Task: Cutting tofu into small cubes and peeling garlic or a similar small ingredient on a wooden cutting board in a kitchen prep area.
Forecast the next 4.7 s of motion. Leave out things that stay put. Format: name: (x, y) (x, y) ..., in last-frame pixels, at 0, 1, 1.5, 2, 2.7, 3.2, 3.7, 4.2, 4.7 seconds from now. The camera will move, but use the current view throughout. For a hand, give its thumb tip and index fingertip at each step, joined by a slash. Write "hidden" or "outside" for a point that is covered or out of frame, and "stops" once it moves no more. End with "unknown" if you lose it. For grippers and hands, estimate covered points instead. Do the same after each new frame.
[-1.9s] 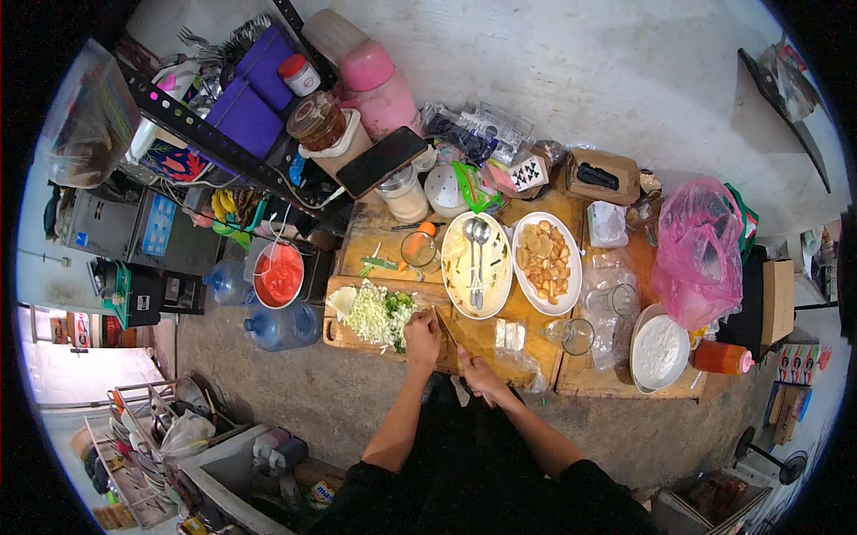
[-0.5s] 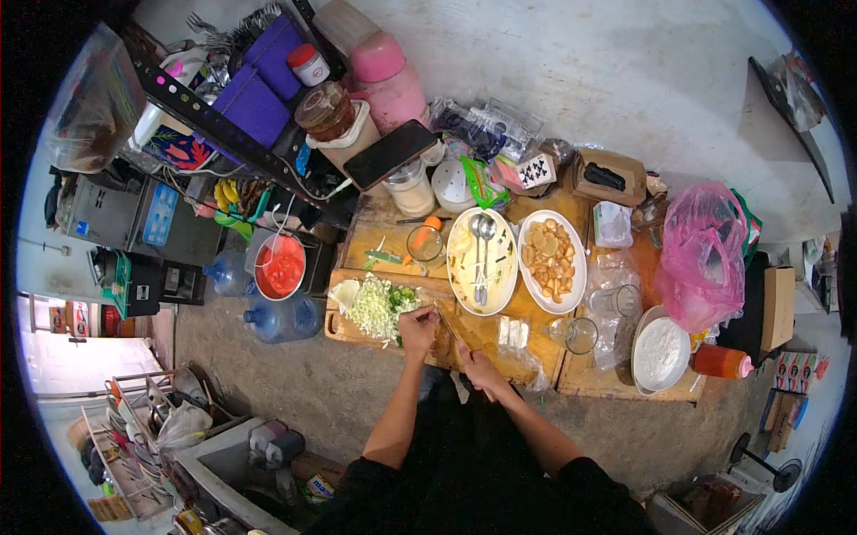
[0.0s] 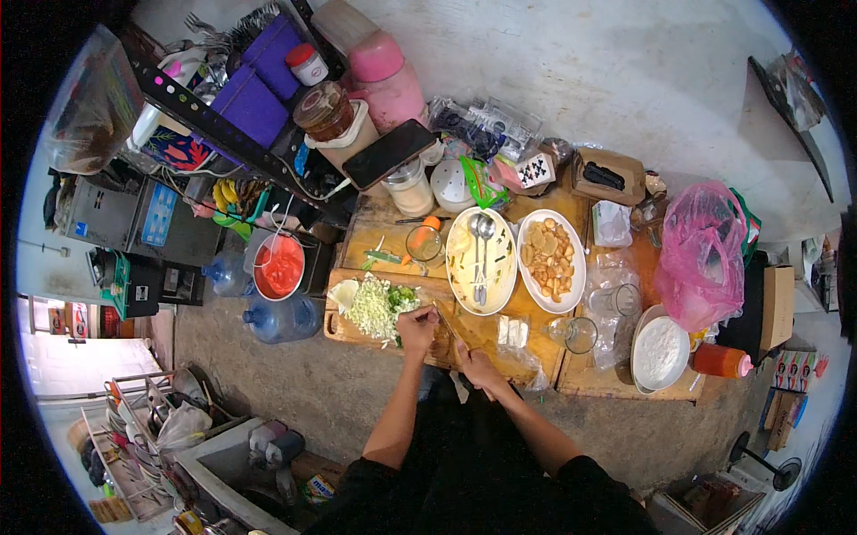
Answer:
kitchen knife with wooden handle: (457, 340) (455, 338) (455, 337) (451, 332) (449, 329) (455, 325) (453, 330) (455, 328) (470, 325)
left hand: (430, 314)/(432, 307) (432, 313)/(430, 307) (433, 312)/(432, 308) (434, 312)/(431, 307) (430, 313)/(426, 306) (433, 313)/(429, 305) (431, 313)/(428, 307) (434, 312)/(426, 297) (435, 301)/(429, 290)
right hand: (460, 341)/(469, 368) (458, 343)/(468, 361) (457, 342)/(469, 360) (452, 335)/(464, 356) (454, 334)/(470, 353) (459, 332)/(466, 335) (457, 335)/(471, 351) (459, 328)/(467, 346) (474, 324)/(480, 350)

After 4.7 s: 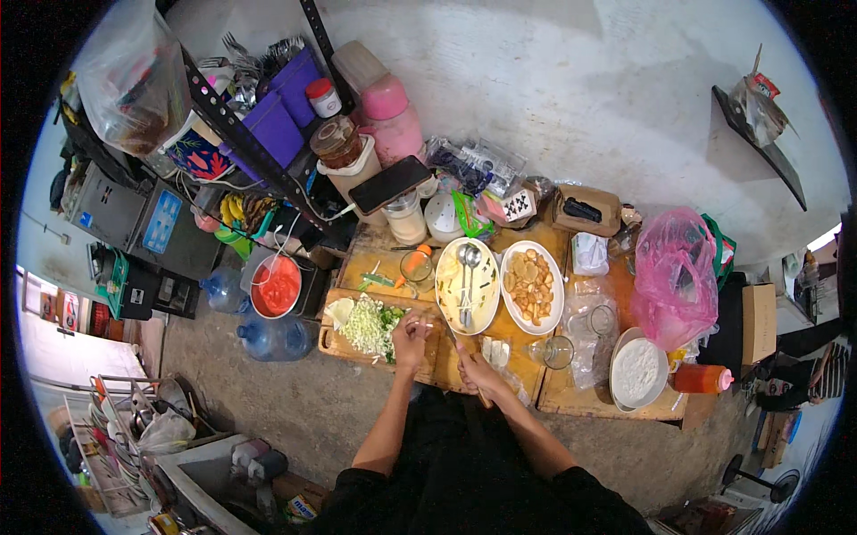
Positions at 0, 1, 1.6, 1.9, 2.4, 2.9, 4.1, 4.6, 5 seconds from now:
kitchen knife with wooden handle: (457, 344) (493, 344) (496, 337) (496, 338) (475, 323) (453, 311) (451, 288) stops
thin pale vegetable sliver: (423, 324) (455, 304) (455, 303) (458, 297) (443, 284) (415, 258) (434, 253) stops
left hand: (425, 323)/(419, 312) (463, 305)/(459, 299) (465, 297)/(470, 287) (470, 295)/(473, 284) (447, 281)/(453, 275) (418, 260)/(425, 248) (431, 259)/(443, 244) stops
right hand: (460, 343)/(466, 368) (502, 342)/(495, 374) (507, 334)/(494, 364) (507, 336)/(492, 365) (487, 321)/(472, 354) (465, 318)/(449, 353) (462, 301)/(440, 333) stops

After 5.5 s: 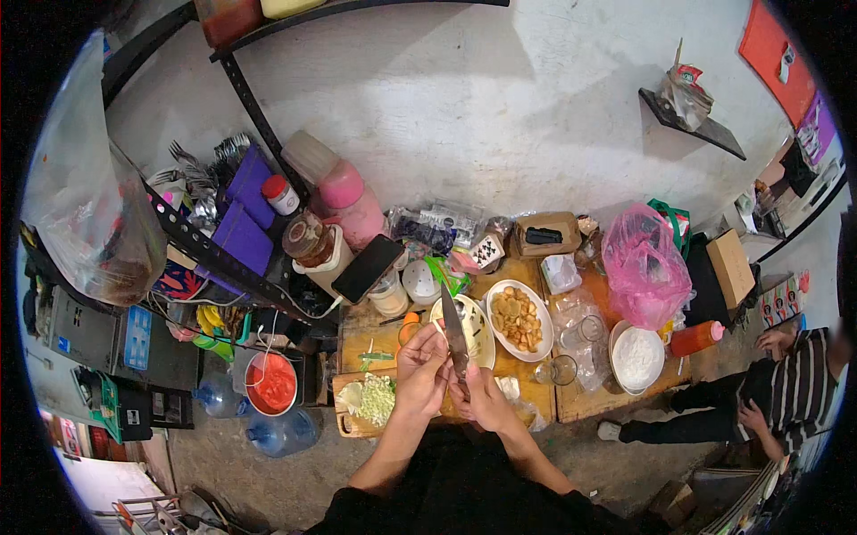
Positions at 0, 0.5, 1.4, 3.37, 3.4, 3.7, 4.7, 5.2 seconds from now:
kitchen knife with wooden handle: (458, 353) (455, 350) (317, 395) (312, 408) (312, 407) (320, 398) (318, 392) (325, 390)
thin pale vegetable sliver: (439, 332) (437, 332) (297, 394) (299, 400) (300, 398) (306, 393) (322, 397) (328, 399)
left hand: (442, 340)/(443, 321) (441, 341)/(441, 323) (305, 400)/(283, 378) (293, 403)/(285, 381) (295, 402)/(286, 379) (304, 398)/(290, 374) (300, 391)/(299, 372) (308, 395)/(303, 374)
right hand: (471, 363)/(463, 397) (468, 361)/(458, 389) (340, 408)/(365, 425) (330, 422)/(358, 438) (331, 421)/(357, 437) (337, 417)/(350, 424) stops

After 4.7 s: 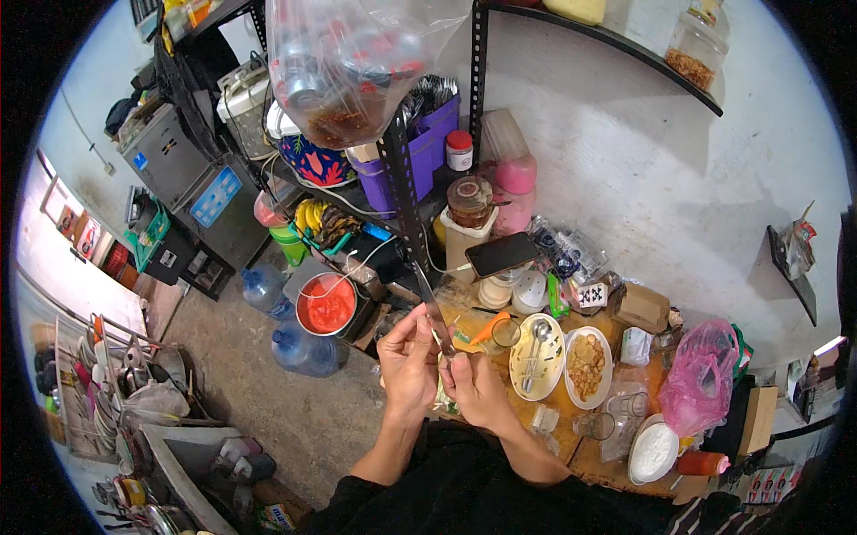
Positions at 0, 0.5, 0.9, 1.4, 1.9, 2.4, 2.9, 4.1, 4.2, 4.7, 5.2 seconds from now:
kitchen knife with wooden handle: (439, 330) (445, 332) (445, 330) (445, 333) (445, 332) (445, 329) (449, 331) (455, 334) stops
left hand: (420, 321)/(426, 304) (426, 329)/(429, 308) (427, 329)/(433, 316) (428, 324)/(434, 311) (430, 324)/(440, 315) (425, 322)/(435, 313) (427, 322)/(437, 316) (431, 326)/(437, 314) (432, 327)/(437, 314) (434, 327)/(441, 318) (438, 332)/(441, 319)
right hand: (458, 354)/(446, 373) (455, 359)/(443, 371) (455, 357)/(439, 365) (460, 359)/(447, 363) (455, 358)/(441, 339) (456, 356)/(444, 354) (458, 358)/(445, 345) (470, 357)/(462, 379) (470, 357)/(461, 378) (466, 358)/(458, 371) (467, 361)/(456, 362)

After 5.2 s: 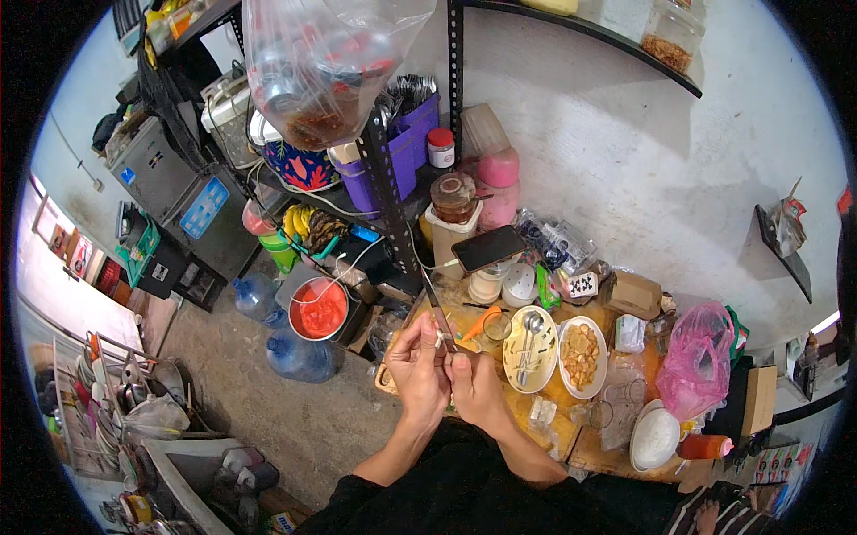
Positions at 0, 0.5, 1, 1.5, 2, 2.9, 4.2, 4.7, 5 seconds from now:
left hand: (425, 327)/(429, 314) (429, 327)/(433, 317) (432, 331)/(436, 322) (431, 331)/(437, 323) (428, 331)/(435, 327) (435, 331)/(440, 330) (446, 337)/(446, 341) stops

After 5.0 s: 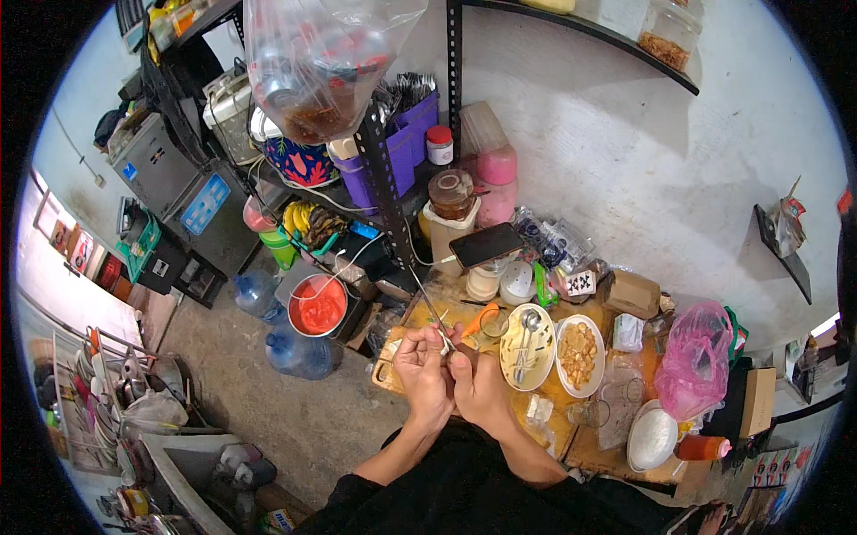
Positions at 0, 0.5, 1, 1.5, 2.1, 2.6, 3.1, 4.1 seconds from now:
thin pale vegetable sliver: (446, 344) (452, 347) (449, 345) (448, 346) (446, 349) (445, 349) (444, 342) (391, 324)
left hand: (435, 330)/(437, 337) (444, 334)/(446, 340) (436, 332)/(445, 334) (435, 333)/(444, 334) (439, 335)/(446, 340) (436, 334)/(444, 336) (430, 328)/(435, 321) (370, 314)/(379, 314)
right hand: (453, 353)/(445, 345) (461, 353)/(451, 345) (458, 357)/(450, 347) (456, 358)/(449, 352) (456, 359)/(449, 348) (454, 359)/(450, 357) (458, 359)/(452, 360) (468, 373)/(485, 385)

